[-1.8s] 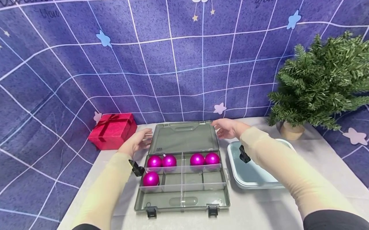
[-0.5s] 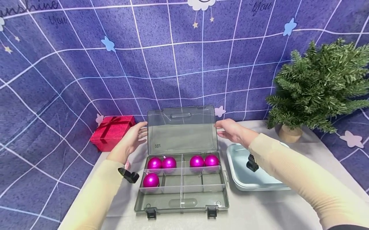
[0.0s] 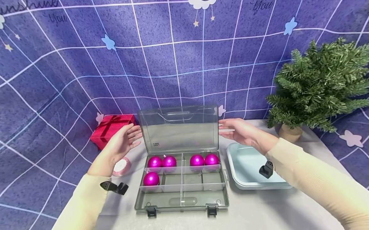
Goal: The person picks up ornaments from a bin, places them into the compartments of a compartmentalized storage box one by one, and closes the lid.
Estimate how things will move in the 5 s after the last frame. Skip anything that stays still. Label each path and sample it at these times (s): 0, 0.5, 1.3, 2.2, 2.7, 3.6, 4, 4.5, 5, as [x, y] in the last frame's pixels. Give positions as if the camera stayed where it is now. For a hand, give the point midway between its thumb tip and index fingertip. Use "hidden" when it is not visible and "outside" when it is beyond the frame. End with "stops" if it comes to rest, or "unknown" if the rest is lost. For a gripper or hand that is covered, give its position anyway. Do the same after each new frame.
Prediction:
translucent gray compartment storage box with hinged lid: [182, 160] [181, 164] [182, 179] stops
left hand: [132, 125] [128, 134] [121, 161] [129, 189] [134, 196] [184, 199] [195, 204] stops
right hand: [217, 124] [220, 128] [224, 149] [221, 179] [221, 185] [221, 190] [231, 204] [218, 216] [212, 219]

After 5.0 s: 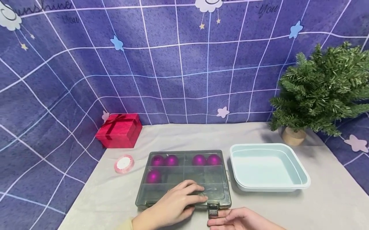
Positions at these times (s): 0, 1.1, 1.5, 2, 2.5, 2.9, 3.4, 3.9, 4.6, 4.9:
right hand: [213, 218] [208, 205] [207, 202] [206, 201] [207, 198] [208, 198] [207, 200] [206, 201] [162, 221] [158, 221]

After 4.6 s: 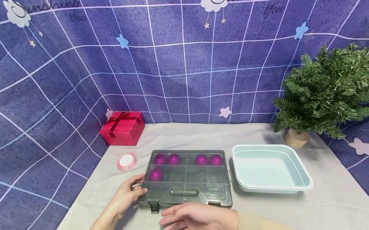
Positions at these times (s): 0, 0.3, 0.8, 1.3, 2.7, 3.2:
right hand: [163, 218] [159, 218] [153, 214] [145, 212] [148, 201] [149, 201]

